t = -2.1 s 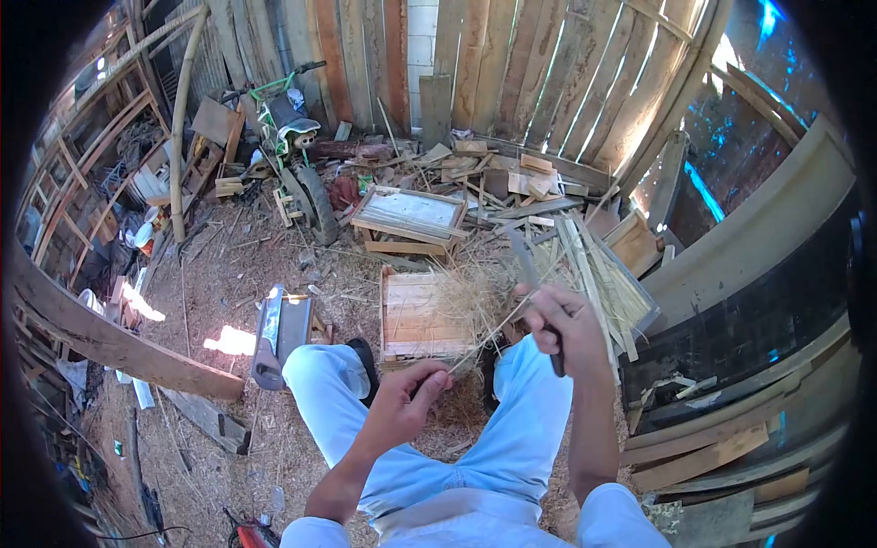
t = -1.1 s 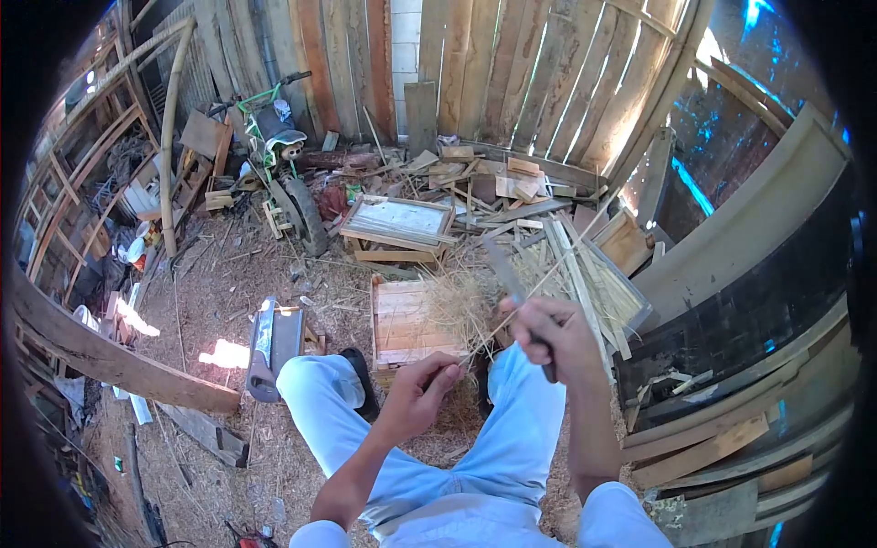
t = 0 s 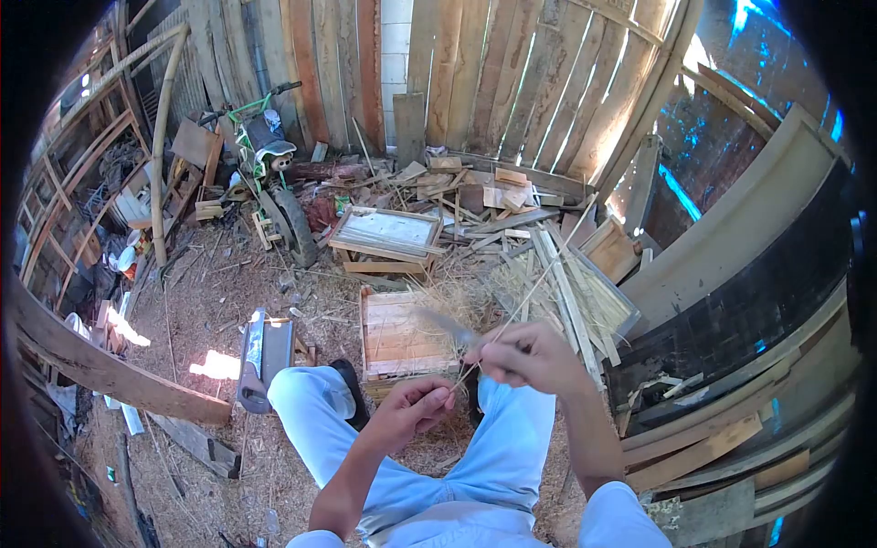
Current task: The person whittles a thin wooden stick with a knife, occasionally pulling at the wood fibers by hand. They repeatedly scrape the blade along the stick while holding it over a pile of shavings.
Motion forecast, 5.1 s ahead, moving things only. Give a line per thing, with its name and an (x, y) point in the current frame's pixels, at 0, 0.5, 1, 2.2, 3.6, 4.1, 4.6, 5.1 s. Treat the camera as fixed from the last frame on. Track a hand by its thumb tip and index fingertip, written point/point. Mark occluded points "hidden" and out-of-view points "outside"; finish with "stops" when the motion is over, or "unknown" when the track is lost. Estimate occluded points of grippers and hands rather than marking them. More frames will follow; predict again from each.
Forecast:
knife with dark handle: (474, 340) (570, 288) (482, 348) (490, 331) (517, 317) (585, 254) (511, 303) (472, 317)
thin wooden stick: (518, 311) (540, 328) (536, 305) (529, 300) (524, 312) (516, 329) (502, 296) (480, 291)
left hand: (442, 388)/(451, 404) (442, 406)/(449, 412) (466, 385)/(473, 384) (464, 386)/(466, 380) (456, 398)/(456, 394) (441, 399)/(444, 392) (431, 386)/(434, 385) (421, 383)/(429, 381)
right hand: (489, 346)/(475, 357) (578, 289)/(559, 302) (494, 353)/(479, 356) (505, 338)/(491, 342) (522, 316)/(502, 326) (587, 255)/(566, 263) (517, 301)/(497, 307) (478, 321)/(458, 325)

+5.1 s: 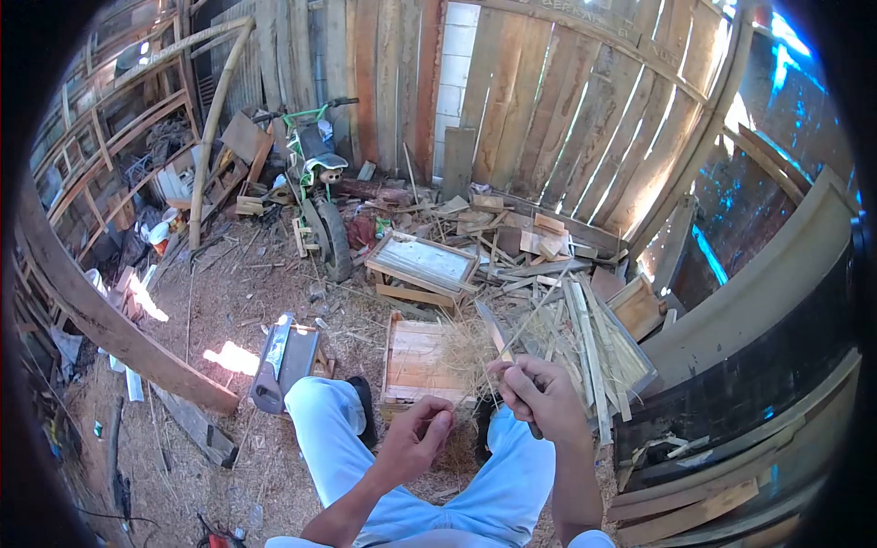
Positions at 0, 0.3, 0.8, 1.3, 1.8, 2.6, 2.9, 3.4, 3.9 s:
knife with dark handle: (507, 360) (518, 363) (506, 371) (495, 379) (474, 395) (509, 383) (480, 402) (501, 395) (506, 401)
thin wooden stick: (517, 337) (484, 325) (477, 323) (504, 338) (512, 365) (528, 380) (520, 370) (523, 386) (520, 379)
left hand: (448, 414)/(455, 413) (436, 404)/(445, 403) (441, 390)/(450, 399) (454, 397)/(462, 404) (458, 416)/(462, 413) (467, 428)/(471, 428) (459, 423)/(467, 428) (463, 433)/(468, 431) (465, 435)/(467, 432)
right hand: (513, 365)/(492, 366) (522, 359)/(503, 351) (497, 381)/(494, 362) (507, 378)/(496, 357) (485, 401)/(464, 401) (514, 390)/(495, 397) (493, 405)/(473, 413) (507, 401)/(483, 404) (515, 408)/(489, 401)

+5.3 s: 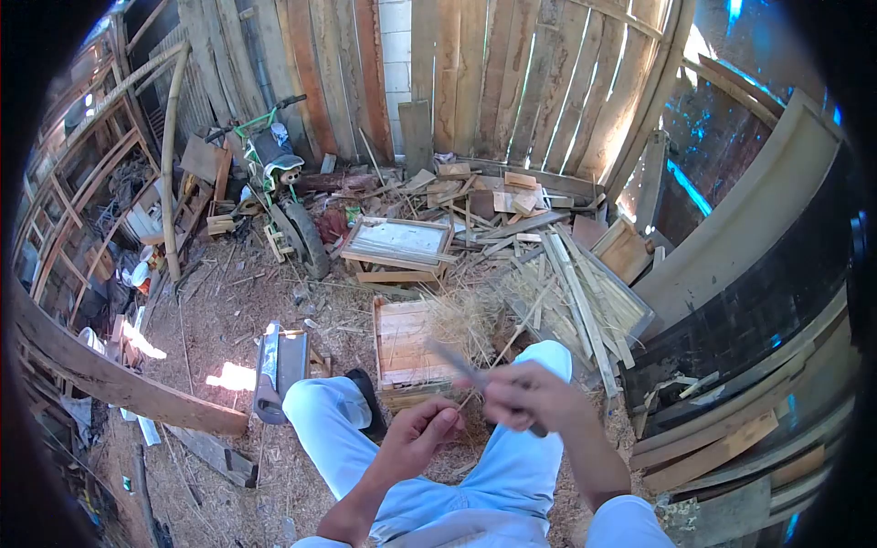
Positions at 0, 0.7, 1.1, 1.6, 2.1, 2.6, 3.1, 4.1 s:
knife with dark handle: (482, 382) (479, 380) (477, 375) (500, 354) (496, 358) (533, 324) (513, 343) (530, 318)
thin wooden stick: (507, 348) (506, 348) (488, 364) (481, 372) (485, 361) (476, 365) (483, 361) (472, 360)
left hand: (452, 412)/(464, 415) (454, 408)/(458, 416) (440, 406)/(441, 398) (440, 412)/(446, 401) (440, 404)/(447, 394) (432, 400)/(434, 397) (430, 402)/(432, 393) (424, 401)/(422, 401)
right hand: (495, 380)/(467, 375) (492, 380)/(470, 386) (491, 373)/(466, 379) (510, 353)/(483, 359) (503, 358)/(479, 360) (534, 324)/(510, 325) (529, 335)/(502, 335) (530, 322)/(503, 328)

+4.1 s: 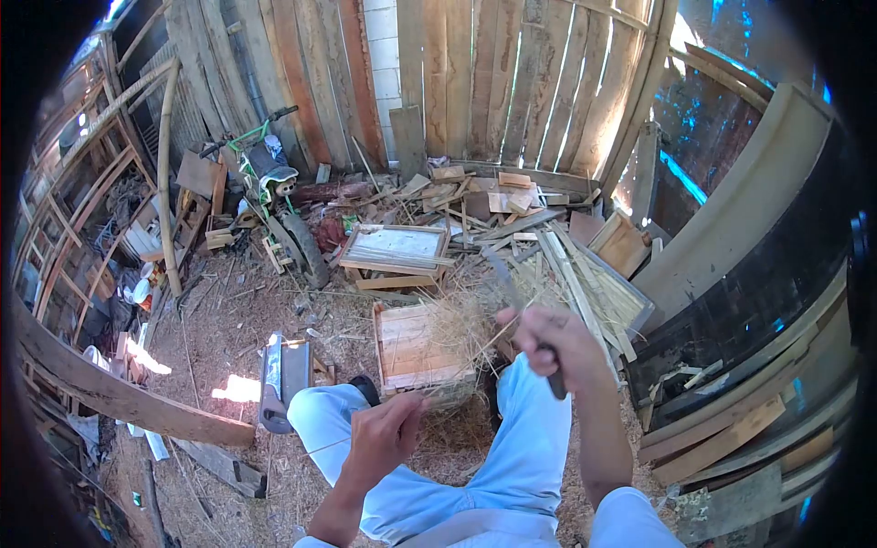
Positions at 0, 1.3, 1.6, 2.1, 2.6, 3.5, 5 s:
knife with dark handle: (523, 315) (474, 355) (506, 329) (466, 374) (471, 364) (538, 311) (455, 383)
thin wooden stick: (469, 360) (459, 354) (462, 363) (481, 361) (484, 355) (446, 352) (473, 356)
left hand: (423, 403)/(421, 402) (418, 395)/(417, 393) (418, 403)/(415, 401) (438, 400)/(435, 401) (443, 400)/(436, 400) (398, 399)/(396, 401) (430, 396)/(432, 399)
right hand: (523, 319)/(497, 326) (481, 354)/(455, 347) (512, 327)/(488, 330) (474, 372)/(453, 378) (480, 363)/(464, 372) (541, 299)/(522, 299) (460, 385)/(437, 375)

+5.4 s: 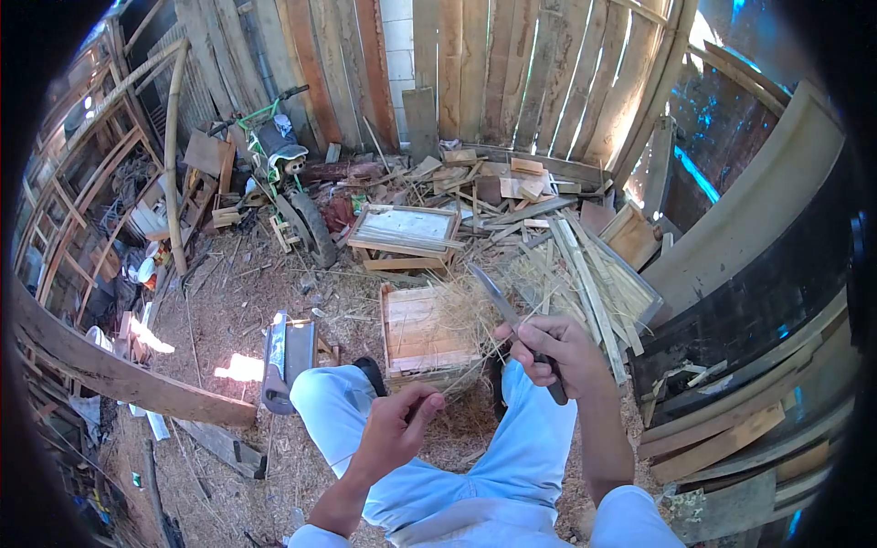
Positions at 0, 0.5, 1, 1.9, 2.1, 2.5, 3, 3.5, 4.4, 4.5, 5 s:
knife with dark handle: (518, 327) (547, 306) (519, 326) (546, 317) (521, 334) (504, 341) (504, 334) (507, 338) (476, 356) (491, 343) (507, 330)
thin wooden stick: (486, 358) (476, 336) (487, 355) (483, 342) (481, 335) (486, 330) (484, 343) (483, 353) (502, 343) stops
left hand: (440, 396)/(438, 397) (423, 387)/(424, 398) (429, 394)/(433, 405) (426, 394)/(427, 401) (430, 387)/(429, 397) (439, 384)/(440, 382) (433, 393)/(435, 388) (433, 394)/(432, 393) (445, 390)/(444, 389) stops
right hand: (526, 323)/(501, 328) (555, 301)/(531, 295) (525, 321)/(499, 323) (553, 310)/(526, 304) (528, 329)/(505, 315) (513, 334)/(492, 327) (510, 334)/(486, 325) (513, 338)/(490, 339) (480, 360)/(453, 364) (500, 343)/(475, 353) (508, 331)/(482, 338)

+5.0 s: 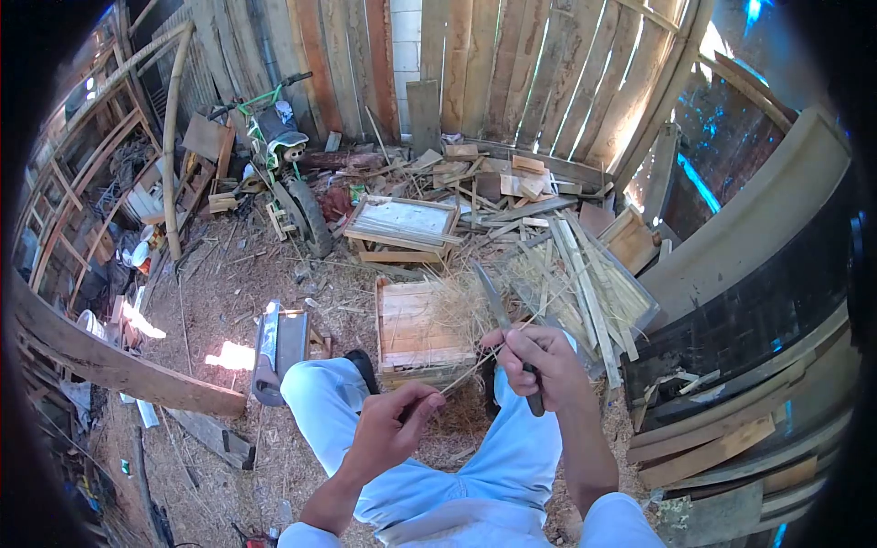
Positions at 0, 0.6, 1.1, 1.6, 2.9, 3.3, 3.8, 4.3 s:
knife with dark handle: (508, 333) (541, 309) (532, 316) (483, 350) (453, 367) (504, 342) (523, 327) (499, 339)
thin wooden stick: (499, 348) (492, 348) (495, 345) (500, 345) (511, 316) (513, 323) (523, 327) (514, 332)
left hand: (437, 395)/(436, 393) (428, 398)/(427, 397) (425, 396)/(421, 394) (444, 395)/(441, 388) (436, 380)/(438, 376) (430, 390)/(435, 390) stops
right hand: (510, 334)/(482, 340) (541, 313)/(516, 314) (540, 315)/(512, 309) (489, 355)/(467, 362) (464, 375)/(441, 371) (518, 348)/(486, 339) (530, 327)/(507, 332) (505, 342)/(481, 345)

